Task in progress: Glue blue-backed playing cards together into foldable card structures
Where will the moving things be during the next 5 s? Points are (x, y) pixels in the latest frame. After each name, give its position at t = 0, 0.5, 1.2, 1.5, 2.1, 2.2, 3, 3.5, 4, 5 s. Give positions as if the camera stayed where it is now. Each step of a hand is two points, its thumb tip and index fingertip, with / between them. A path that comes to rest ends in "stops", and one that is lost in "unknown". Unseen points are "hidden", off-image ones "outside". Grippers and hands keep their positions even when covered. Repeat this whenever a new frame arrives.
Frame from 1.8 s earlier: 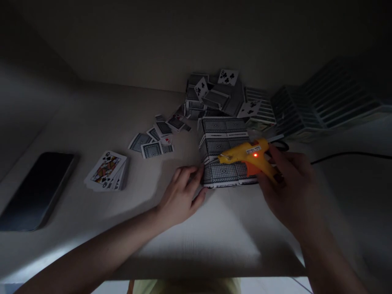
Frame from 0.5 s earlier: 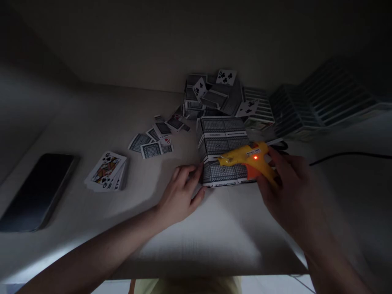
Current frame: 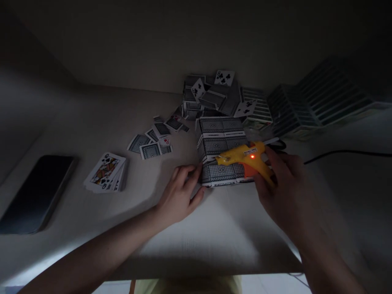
yellow hot glue gun: (250, 158) (251, 164) (251, 162) (252, 162) (253, 160) (252, 160) (251, 160) (254, 160) (254, 161) (257, 162)
right hand: (257, 173)/(264, 149) (258, 179)/(264, 154) (260, 179)/(266, 152) (260, 178)/(266, 152) (262, 177)/(268, 150) (262, 176)/(268, 149) (261, 176)/(266, 149) (263, 177)/(270, 150) (264, 177)/(271, 149) (265, 178)/(273, 152)

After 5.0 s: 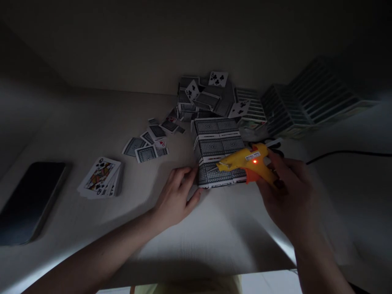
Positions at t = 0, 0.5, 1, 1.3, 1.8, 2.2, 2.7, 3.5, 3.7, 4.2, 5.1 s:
yellow hot glue gun: (251, 162) (248, 163) (250, 163) (252, 164) (248, 165) (249, 163) (247, 162) (263, 154) (264, 150) (248, 159) (249, 160)
right hand: (260, 177)/(266, 152) (259, 179)/(264, 153) (258, 180)/(265, 153) (260, 181)/(266, 153) (260, 181)/(266, 153) (261, 178)/(266, 151) (259, 177)/(264, 150) (263, 173)/(281, 143) (248, 170)/(278, 135) (247, 175)/(266, 141) (251, 177)/(273, 142)

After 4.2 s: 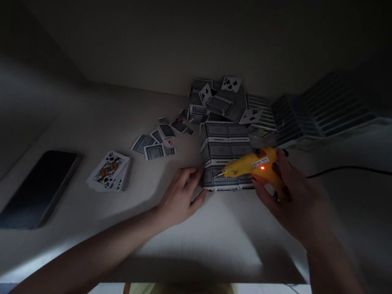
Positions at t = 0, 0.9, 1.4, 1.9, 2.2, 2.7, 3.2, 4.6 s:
yellow hot glue gun: (258, 166) (260, 167) (261, 169) (261, 166) (260, 167) (260, 167) (265, 175) (264, 176)
right hand: (256, 182)/(280, 150) (260, 185)/(289, 152) (261, 185)/(289, 154) (259, 181)/(290, 151) (259, 182)/(289, 151) (260, 183)/(290, 154) (262, 188)/(302, 164) (263, 190)/(295, 167)

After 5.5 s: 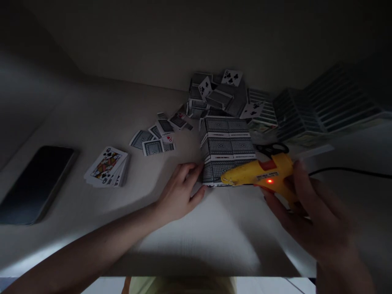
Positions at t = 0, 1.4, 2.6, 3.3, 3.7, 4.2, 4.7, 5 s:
yellow hot glue gun: (266, 175) (263, 173) (263, 168) (264, 173) (265, 170) (266, 170) (263, 166) (264, 165)
right hand: (266, 189)/(296, 163) (266, 188)/(298, 162) (264, 185)/(297, 156) (264, 189)/(295, 159) (263, 187)/(293, 157) (264, 187)/(293, 155) (262, 183)/(292, 152) (265, 182)/(292, 151)

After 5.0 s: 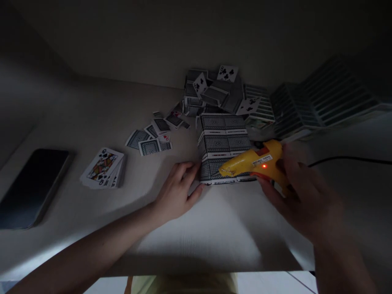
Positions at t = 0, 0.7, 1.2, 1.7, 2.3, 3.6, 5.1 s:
right hand: (262, 179)/(288, 147) (261, 180)/(288, 147) (258, 179)/(285, 145) (258, 180)/(281, 147) (258, 180)/(282, 148) (253, 180)/(278, 149) (257, 183)/(278, 152)

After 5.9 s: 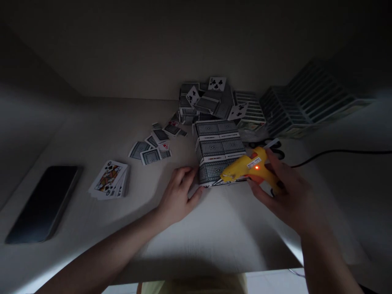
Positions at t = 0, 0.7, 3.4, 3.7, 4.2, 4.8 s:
yellow hot glue gun: (254, 166) (269, 158) (284, 156) stops
left hand: (201, 188)/(200, 168) (200, 187)/(199, 168) (199, 192)/(199, 166) (203, 203)/(205, 168) stops
right hand: (251, 181)/(265, 151) (265, 177)/(283, 144) (268, 166)/(300, 144) (219, 193)/(225, 160) (219, 187)/(216, 171) (217, 191)/(210, 190)

